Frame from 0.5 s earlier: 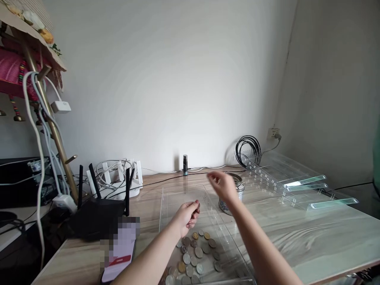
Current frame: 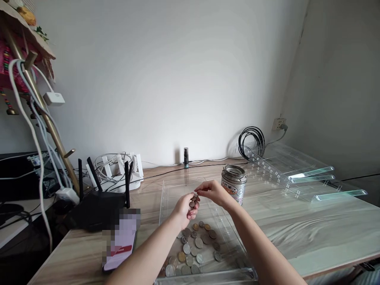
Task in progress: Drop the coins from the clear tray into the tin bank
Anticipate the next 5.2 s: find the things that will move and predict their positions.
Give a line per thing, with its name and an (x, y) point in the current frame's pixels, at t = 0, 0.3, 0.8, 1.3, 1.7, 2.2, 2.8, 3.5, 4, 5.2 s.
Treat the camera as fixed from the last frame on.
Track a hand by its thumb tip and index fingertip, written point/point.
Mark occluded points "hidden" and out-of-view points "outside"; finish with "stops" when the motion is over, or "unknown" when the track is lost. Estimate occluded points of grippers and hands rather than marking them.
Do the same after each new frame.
handful of coins: (193, 202) (195, 202) (194, 202) (193, 202) (192, 199) (190, 203) (189, 206) (187, 211) (188, 210) (184, 206)
left hand: (194, 193)/(198, 200) (199, 198)/(198, 203) (194, 192)/(194, 196) (196, 195)/(198, 201) (196, 191)/(198, 198) (192, 197)/(197, 198) (190, 196)/(197, 199) (186, 197)/(192, 198) (185, 193)/(194, 197) (176, 188)/(189, 189)
right hand: (197, 191)/(195, 193) (234, 168)/(233, 168) (191, 192)/(189, 195) (234, 169)/(233, 172) (219, 172)/(216, 172) (229, 166)/(226, 166) (214, 175)/(213, 176) (236, 169)/(234, 170) (232, 169)/(230, 168) (209, 185)/(206, 184)

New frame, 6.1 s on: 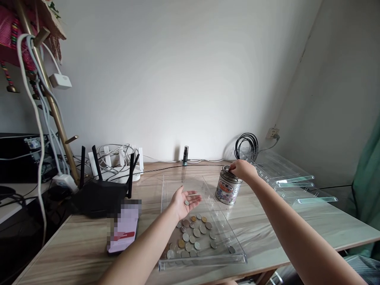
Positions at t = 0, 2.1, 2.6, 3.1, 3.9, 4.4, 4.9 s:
left hand: (183, 185)/(196, 191) (187, 235)/(183, 233) (189, 237)/(187, 233) (174, 240)/(175, 240) (149, 204)/(156, 199) (173, 192)/(177, 191) (188, 193)/(190, 194)
right hand: (234, 170)/(230, 171) (184, 256)/(183, 254) (183, 254)/(180, 253) (171, 255)/(169, 252) (163, 258)/(163, 252) (172, 236)/(177, 234) unknown

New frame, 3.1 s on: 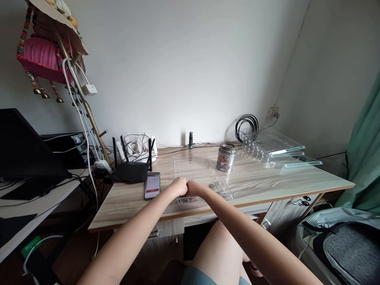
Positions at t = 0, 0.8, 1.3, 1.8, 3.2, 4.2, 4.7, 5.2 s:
left hand: (187, 191)/(188, 189) (167, 172)/(172, 170) (183, 164)/(186, 163) (195, 165)/(196, 164) (200, 166)/(202, 167) (200, 163)/(200, 165) (199, 171)/(201, 166) (200, 171)/(202, 166)
right hand: (186, 199)/(184, 199) (181, 201)/(181, 199) (185, 189)/(189, 187) unknown

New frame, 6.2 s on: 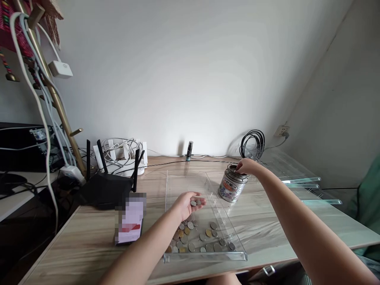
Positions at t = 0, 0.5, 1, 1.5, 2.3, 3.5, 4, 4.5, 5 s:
left hand: (196, 194)/(200, 193) (194, 190)/(199, 193) (190, 185)/(200, 190) (188, 185)/(198, 190) (184, 181)/(193, 184) (180, 246)/(183, 245) (173, 249)/(177, 249) (173, 254)/(176, 253) (194, 210)/(196, 212)
right hand: (237, 172)/(237, 173) (233, 168)/(230, 167) unknown

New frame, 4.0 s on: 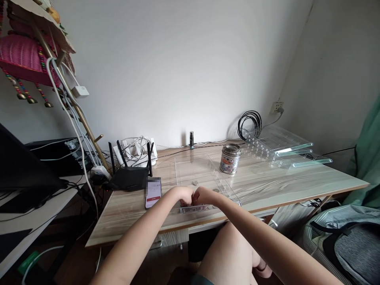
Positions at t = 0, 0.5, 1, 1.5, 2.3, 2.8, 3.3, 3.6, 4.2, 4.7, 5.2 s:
left hand: (188, 206)/(190, 206) (188, 209)/(190, 208) (199, 179)/(200, 180) (197, 177)/(200, 173) (196, 173)/(199, 172) (191, 169)/(198, 171) (191, 167)/(200, 171) (189, 166)/(199, 169) (192, 164)/(200, 166) (196, 181)/(197, 178) (196, 184)/(196, 182)
right hand: (195, 207)/(193, 208) (195, 206)/(195, 208) (201, 175)/(200, 177) (222, 150)/(221, 150) (207, 158)/(206, 159) (223, 146)/(221, 146) (220, 146)/(220, 148) (229, 144)/(231, 145) (212, 157)/(209, 159) (228, 145)/(227, 146) (210, 180)/(209, 180)

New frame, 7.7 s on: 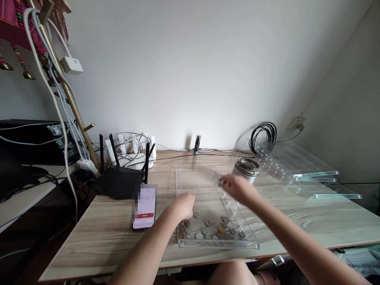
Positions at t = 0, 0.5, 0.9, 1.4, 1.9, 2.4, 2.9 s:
small bunch of silver coins: hidden hidden hidden (189, 184) (195, 195) stops
left hand: (188, 211)/(194, 209) (190, 211)/(193, 211) (185, 201)/(191, 202) (193, 189)/(196, 187) (197, 187)/(200, 192) stops
right hand: (223, 185)/(221, 184) (199, 215)/(196, 212) (192, 228)/(190, 223) (189, 235)/(183, 238) (207, 190)/(205, 193) (227, 236)/(231, 236) (223, 236)/(216, 236)

